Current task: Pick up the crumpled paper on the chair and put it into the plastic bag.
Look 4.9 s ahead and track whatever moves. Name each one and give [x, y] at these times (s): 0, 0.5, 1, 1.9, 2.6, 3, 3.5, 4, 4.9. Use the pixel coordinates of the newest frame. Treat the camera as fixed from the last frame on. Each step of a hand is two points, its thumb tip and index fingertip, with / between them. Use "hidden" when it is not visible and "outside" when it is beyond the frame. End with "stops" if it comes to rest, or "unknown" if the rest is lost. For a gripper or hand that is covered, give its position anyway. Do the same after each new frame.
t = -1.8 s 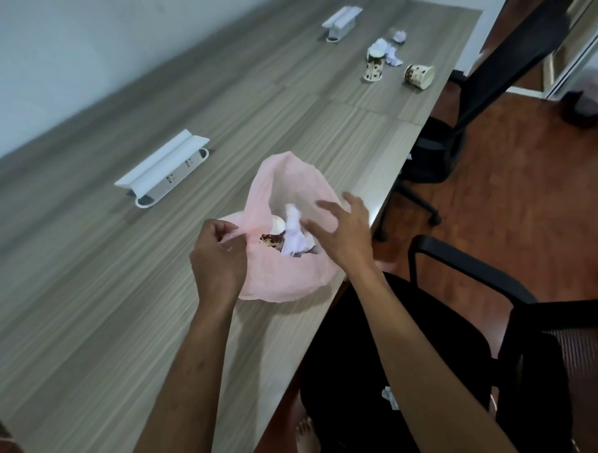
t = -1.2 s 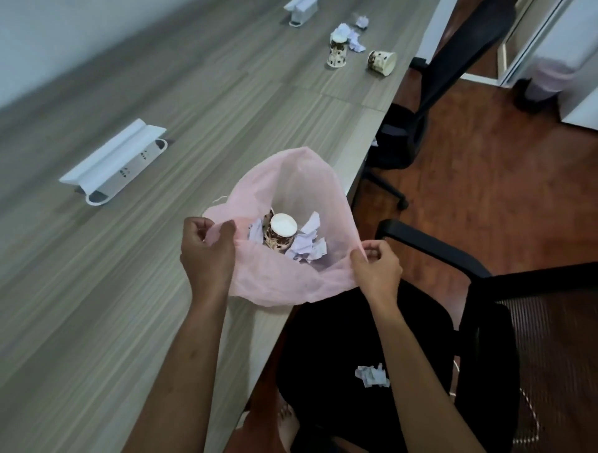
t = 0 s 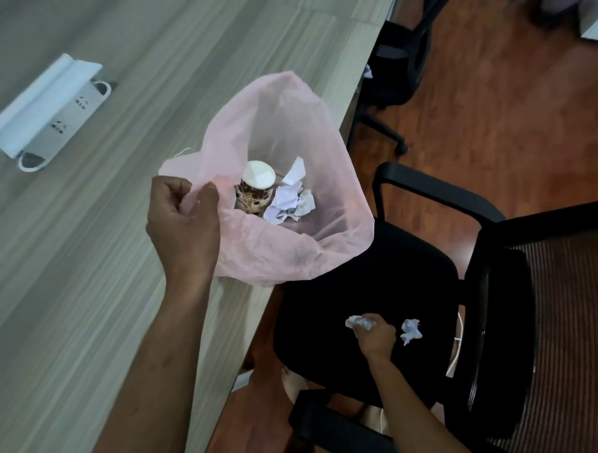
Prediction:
pink plastic bag: [278, 183] [274, 187] [282, 184] [293, 187] [287, 184] [257, 178] [184, 137] [186, 195] [186, 195]
crumpled paper with green marks: [360, 323] [364, 137] [269, 208] [269, 208] [269, 208] hidden hidden hidden hidden
small crumpled white paper: [411, 331] hidden hidden [397, 328] [403, 163] [301, 200] hidden hidden hidden
left hand: [206, 187]/[194, 195] [205, 187]/[196, 193] [211, 182]/[203, 187] [235, 190]/[229, 200] [233, 188]/[225, 197] [185, 166]/[182, 178] [9, 134]/[25, 126] [56, 166]/[31, 168] outside
right hand: [357, 328]/[363, 322] [346, 146]/[381, 115] [376, 179]/[372, 171] [388, 339]/[396, 324] [396, 158]/[416, 141] [310, 169]/[334, 124] [330, 98]/[319, 107] [270, 162]/[289, 142] outside

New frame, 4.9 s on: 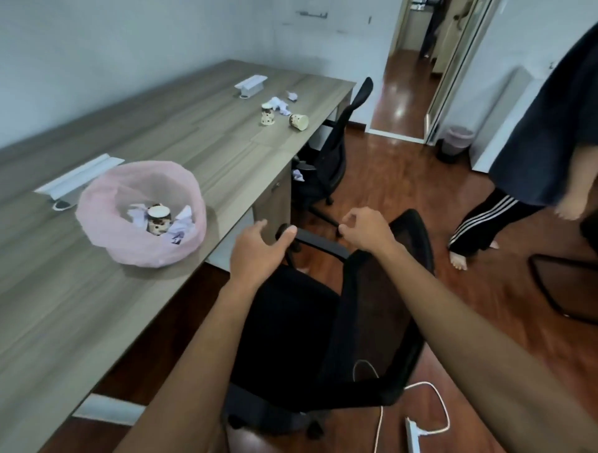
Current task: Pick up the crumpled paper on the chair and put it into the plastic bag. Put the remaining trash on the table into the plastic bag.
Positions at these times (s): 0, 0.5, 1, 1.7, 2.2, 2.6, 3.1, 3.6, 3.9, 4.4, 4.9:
pink plastic bag: [143, 214] [143, 214] [143, 214] [143, 214] [143, 214] [143, 214] [143, 214] [143, 214] [143, 214] [151, 207] [219, 134]
black mesh office chair: [327, 327] [319, 321] [310, 325] [267, 300] [248, 284] [227, 271] [227, 267] [212, 284] [222, 262] stops
left hand: [294, 226]/[267, 220] [429, 338]/[377, 310] [419, 357]/[372, 312] [329, 313]/[303, 284] [245, 273]/[245, 255] [202, 265]/[207, 241] [201, 265]/[207, 240] [198, 243]/[205, 238] [140, 200]/[133, 209] [104, 187]/[100, 203] [187, 119]/[187, 119]
right hand: [339, 225]/[343, 225] [407, 261]/[428, 236] [400, 259]/[420, 233] [336, 235]/[354, 211] [276, 213]/[294, 192] [237, 208]/[261, 187] [238, 207]/[260, 185] [219, 202]/[235, 183] [198, 192]/[213, 189] [195, 191]/[200, 194] [258, 121]/[258, 125]

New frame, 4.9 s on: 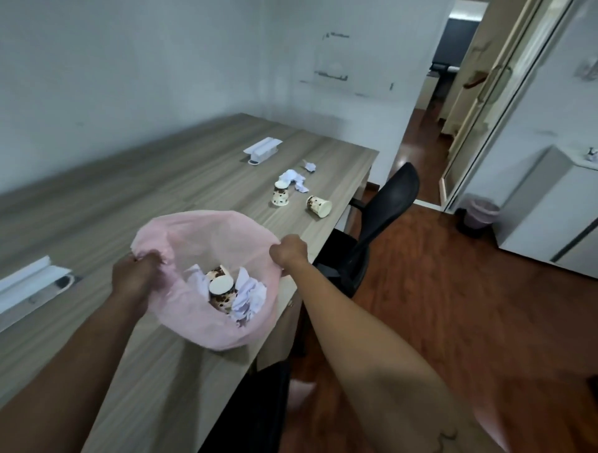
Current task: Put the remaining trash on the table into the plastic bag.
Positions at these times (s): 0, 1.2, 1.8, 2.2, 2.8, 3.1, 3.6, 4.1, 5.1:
pink plastic bag: [211, 277] [286, 201] [298, 206] [297, 211] [283, 207] [279, 207] [280, 210] [278, 212] [277, 185]
patterned paper cup: [319, 206] [319, 206] [310, 215] [279, 179] [232, 237] stops
patterned paper cup: [280, 193] [280, 193] [280, 193] [280, 193] [280, 193] [280, 193] [278, 189] [275, 185] [289, 206]
left hand: [159, 257]/[160, 252] [256, 184]/[249, 195] [274, 186]/[251, 187] [266, 190]/[260, 193] [237, 179]/[237, 183] [236, 179]/[239, 180] [237, 186]/[239, 185] [233, 184]/[235, 184] [234, 172]/[237, 172]
right hand: [275, 253]/[275, 254] [303, 172]/[311, 187] [311, 202]/[318, 197] [305, 155]/[303, 161] [269, 166]/[269, 170] [275, 174]/[273, 167] [280, 185]/[282, 183] [276, 168]/[275, 163] [291, 162]/[289, 163]

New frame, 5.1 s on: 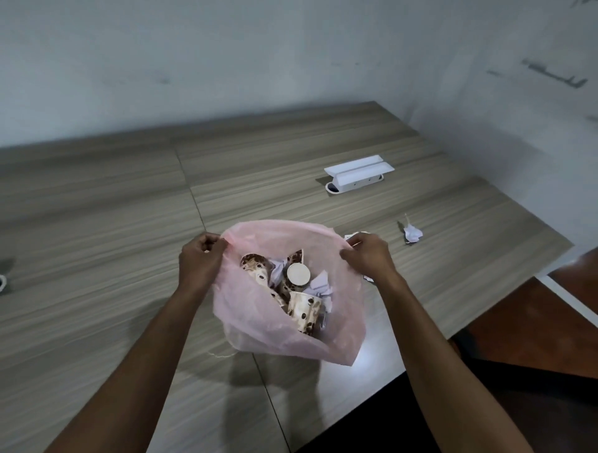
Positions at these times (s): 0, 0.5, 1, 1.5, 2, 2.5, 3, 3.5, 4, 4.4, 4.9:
pink plastic bag: [290, 291] [312, 287] [317, 295] [318, 300] [315, 299] [320, 287] [320, 288] [323, 292] [317, 298] [329, 296] [330, 296]
small crumpled white paper: [368, 278] [368, 278] [369, 277] [378, 248] [295, 282] hidden hidden hidden hidden hidden hidden
large crumpled white paper: [355, 236] [355, 236] [355, 236] [355, 236] [355, 236] [352, 239] [355, 239] [364, 222] [312, 300] [324, 295] [324, 295]
crumpled white paper: [383, 254] [383, 254] [383, 254] [383, 254] [383, 254] [383, 254] [383, 254] [383, 254] [383, 254] [386, 265] [389, 278]
left hand: [224, 241]/[226, 244] [263, 235]/[264, 238] [273, 246]/[274, 247] [270, 250]/[272, 253] [272, 247]/[275, 248] [278, 233]/[280, 235] [276, 236]/[279, 236] [284, 234]/[284, 238] [275, 244]/[276, 246] [294, 240]/[296, 241] [294, 242]/[296, 243]
right hand: [344, 254]/[344, 250] [375, 263]/[377, 266] [370, 285]/[366, 282] [380, 248]/[387, 246] [338, 262]/[330, 259] [353, 241]/[356, 227] [365, 243]/[370, 241] [379, 229]/[381, 230] [330, 288]/[329, 280] [389, 260]/[393, 254] [378, 291]/[388, 287]

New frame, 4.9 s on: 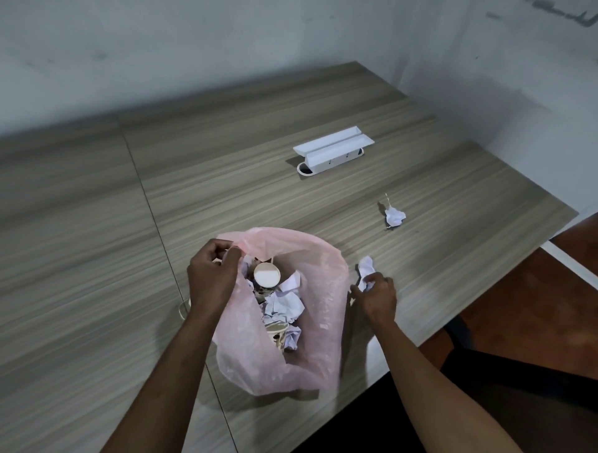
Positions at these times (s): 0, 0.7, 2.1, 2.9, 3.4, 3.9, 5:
pink plastic bag: [282, 311] [275, 309] [308, 280] [297, 286] [289, 287] [294, 289] [284, 293]
crumpled white paper: [365, 273] [290, 264] [325, 256] [325, 256] hidden hidden hidden
small crumpled paper ball: [394, 217] [394, 217] [399, 212] [361, 222] [291, 243] hidden hidden
left hand: [236, 249]/[237, 250] [226, 241]/[230, 242] [288, 200]/[289, 202] [267, 206]/[269, 206] [270, 216]/[272, 214] [278, 224]/[262, 208] outside
right hand: [352, 289]/[364, 283] [278, 274]/[288, 250] [373, 215]/[380, 205] [353, 239]/[364, 227] [306, 256]/[301, 243] [304, 256]/[306, 260] outside

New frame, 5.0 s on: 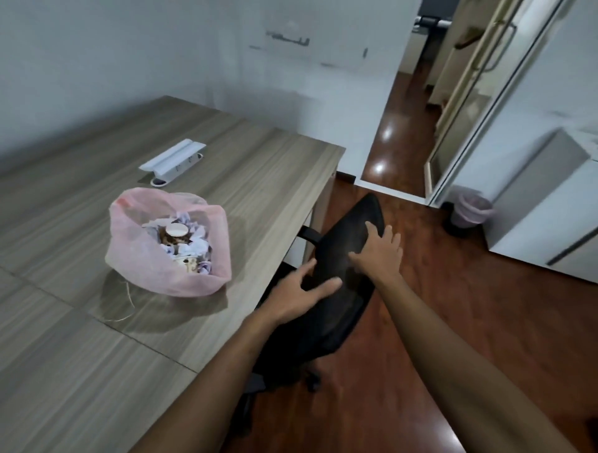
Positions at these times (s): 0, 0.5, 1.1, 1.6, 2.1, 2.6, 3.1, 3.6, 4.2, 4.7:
pink plastic bag: [170, 243] [170, 243] [170, 243] [170, 243] [170, 243] [170, 243] [170, 243] [216, 228] [262, 224] [261, 223]
black mesh office chair: [318, 294] [336, 307] [368, 337] [412, 342] [407, 338] [402, 329] stops
left hand: [339, 280]/[319, 258] [361, 362]/[375, 297] [447, 408]/[465, 339] [551, 449]/[520, 362] [572, 391]/[507, 357] [307, 269]/[288, 261] [149, 206]/[94, 204] [172, 193]/[166, 198] [240, 207]/[216, 206] [237, 208]/[218, 209]
right hand: [351, 254]/[369, 224] [374, 272]/[388, 238] [452, 305]/[466, 269] [529, 326]/[548, 296] [528, 318]/[536, 296] [355, 255]/[356, 256] [221, 229]/[243, 234] [270, 228]/[270, 232] [314, 229]/[312, 242] [318, 310]/[330, 302]

